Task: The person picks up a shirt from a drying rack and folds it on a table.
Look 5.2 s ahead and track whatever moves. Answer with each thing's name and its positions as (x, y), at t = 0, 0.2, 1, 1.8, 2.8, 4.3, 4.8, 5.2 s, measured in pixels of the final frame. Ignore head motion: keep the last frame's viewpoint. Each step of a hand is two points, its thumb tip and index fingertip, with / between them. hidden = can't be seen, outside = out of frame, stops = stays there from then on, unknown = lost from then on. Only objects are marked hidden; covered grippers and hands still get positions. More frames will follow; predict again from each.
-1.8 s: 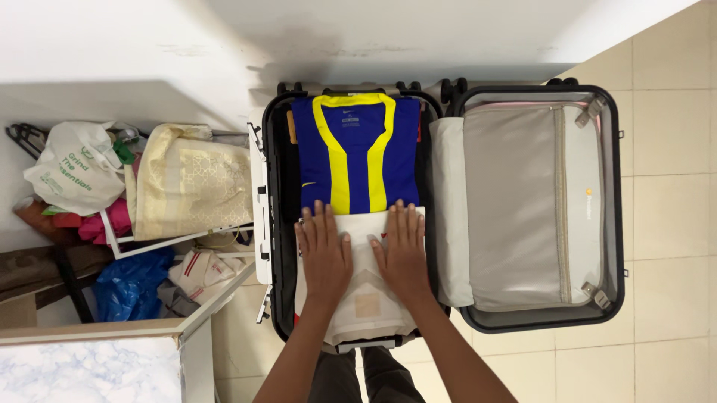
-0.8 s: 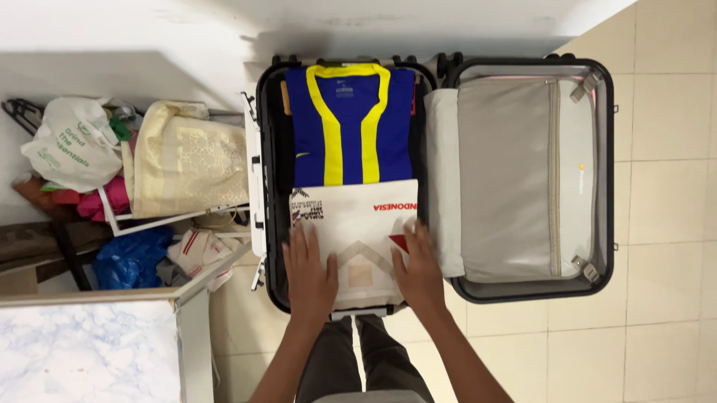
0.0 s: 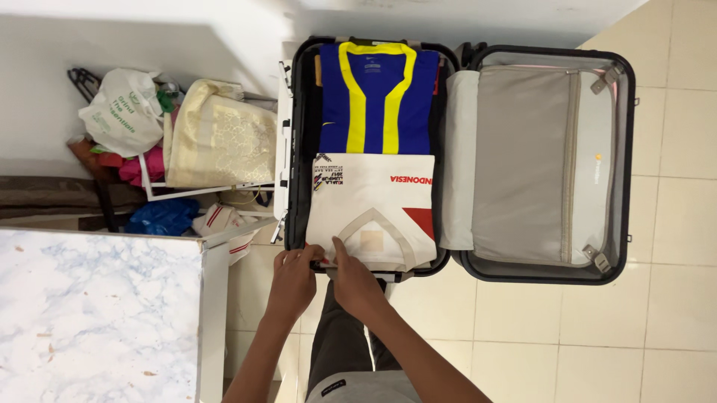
left hand: (306, 269)/(320, 252) (307, 271)/(322, 256) (314, 249)/(303, 247) (334, 275)/(330, 252) outside unknown
right hand: (334, 275)/(335, 237) (334, 278)/(331, 237) (371, 242)/(379, 240) (368, 270)/(369, 248) (122, 390)/(114, 353) unknown

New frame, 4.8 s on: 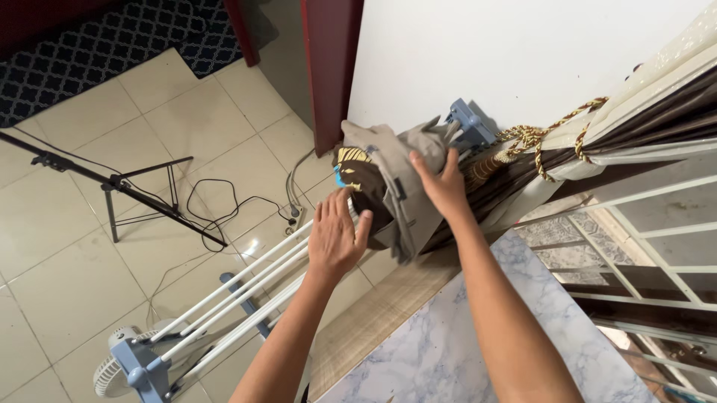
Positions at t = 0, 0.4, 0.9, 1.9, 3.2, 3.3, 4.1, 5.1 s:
grey-beige printed T-shirt: (408, 179) (392, 187) (352, 213) (293, 298) (373, 310) (371, 307) (331, 260) outside
dark brown shirt with yellow print: (365, 188) (356, 210) (325, 232) (276, 274) (292, 245) stops
turquoise garment: (339, 178) (325, 190) (290, 210) (232, 263) (362, 295) stops
left hand: (370, 213)/(347, 189) (277, 269)/(257, 244) (251, 286)/(213, 255) (254, 314)/(234, 274) (301, 315)/(323, 292) (304, 320)/(325, 292) (289, 325)/(297, 304) outside
right hand: (411, 155)/(434, 152) (399, 169)/(439, 148) (355, 200)/(382, 177) (304, 290)/(315, 286) (398, 327)/(442, 273) (389, 313)/(411, 271) (398, 245)/(380, 217) outside

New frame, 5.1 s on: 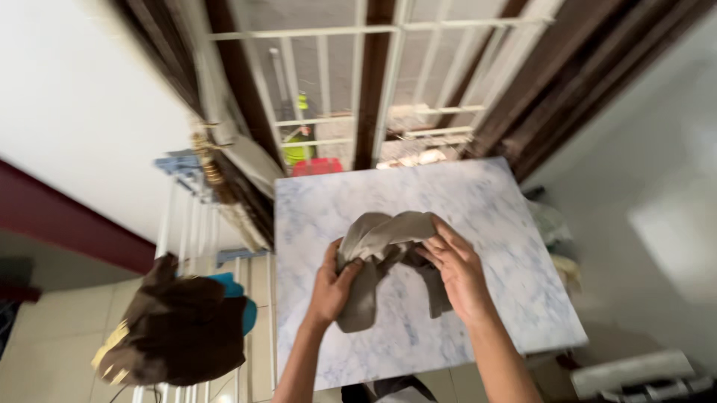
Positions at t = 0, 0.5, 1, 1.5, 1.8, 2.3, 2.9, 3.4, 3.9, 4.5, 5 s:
grey-beige printed T-shirt: (387, 241) (423, 256) (427, 252) (437, 235) (474, 236) (462, 238) (490, 229) (452, 189) (434, 197) (428, 232) (435, 239)
left hand: (357, 261)/(353, 242) (377, 285)/(367, 264) (422, 283)/(418, 262) (408, 261)/(409, 248) (420, 247)/(408, 230) (373, 245)/(371, 233) (385, 272)/(383, 260) (309, 195)/(307, 169) (317, 250)/(325, 238) (339, 289)/(338, 278) (317, 294)/(325, 291)
right hand: (439, 245)/(432, 220) (469, 286)/(459, 281) (496, 253)/(510, 245) (511, 247)/(508, 239) (561, 209)/(551, 197) (559, 217)/(545, 202) (595, 176)/(591, 172) (583, 140)/(583, 126) (554, 197)/(550, 191) (536, 246)/(533, 240) (577, 253)/(570, 252)

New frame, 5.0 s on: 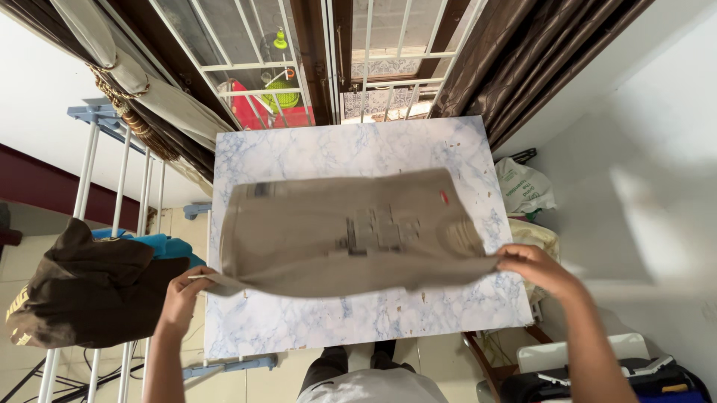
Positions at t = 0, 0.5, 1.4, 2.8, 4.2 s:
grey-beige printed T-shirt: (350, 235) (357, 277) (352, 216) (361, 233) (361, 246)
left hand: (207, 283)/(219, 280) (224, 239)/(228, 237) (240, 181)/(226, 167) (373, 298)/(365, 289) (416, 323)/(399, 310)
right hand: (500, 268)/(495, 263) (497, 205)/(491, 206) (449, 162)/(457, 153) (477, 233)/(480, 235) (478, 309)/(477, 284)

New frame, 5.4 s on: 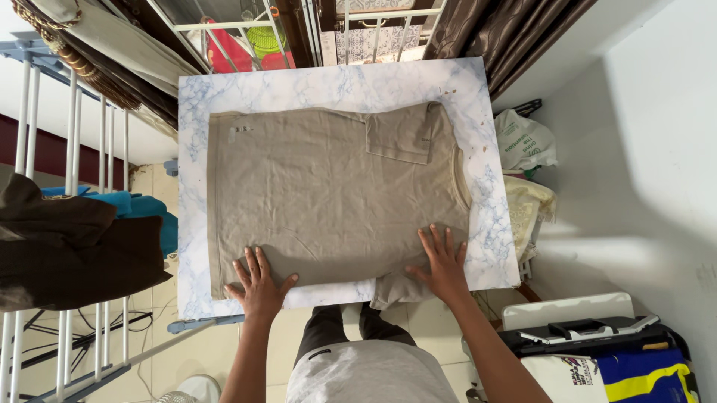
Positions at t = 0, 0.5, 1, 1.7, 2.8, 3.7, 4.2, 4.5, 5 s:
left hand: (298, 277)/(255, 249) (364, 238)/(357, 211) (240, 256)/(221, 235) (332, 227)/(323, 201) (391, 270)/(385, 238) (392, 306)/(382, 300) (376, 255)/(378, 229) (374, 214)/(374, 205) (375, 134)/(374, 136)
right hand: (407, 268)/(422, 232) (371, 247)/(377, 220) (372, 253)/(381, 222) (367, 253)/(376, 223) (473, 262)/(499, 241) (450, 308)/(449, 307) (433, 241)/(438, 220) (437, 205)/(444, 195) (429, 147)/(446, 149)

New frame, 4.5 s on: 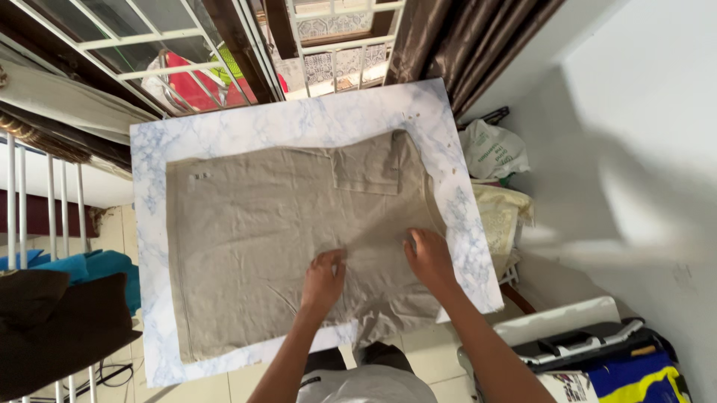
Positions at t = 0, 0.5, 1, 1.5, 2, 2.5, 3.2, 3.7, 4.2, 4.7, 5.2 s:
grey-beige printed T-shirt: (305, 244) (301, 236) (289, 226) (282, 217) (269, 187) (270, 192) (261, 188) (260, 189) (268, 190) stops
left hand: (342, 263)/(342, 252) (333, 180)/(333, 181) (287, 166)/(286, 154) (212, 177)/(195, 156) (197, 150)/(179, 131) (199, 153)/(182, 133) (213, 152)/(205, 131) (233, 150)/(223, 128) (277, 149)/(270, 127) stops
right hand: (405, 243)/(410, 231) (391, 183)/(408, 183) (393, 137)/(391, 136) (335, 158)/(340, 129) (318, 125)/(322, 97) (321, 131)/(329, 106) (264, 142)/(260, 120) (267, 144)/(264, 119) (302, 149)/(294, 126) (323, 125)/(327, 100) (318, 131)/(325, 109)

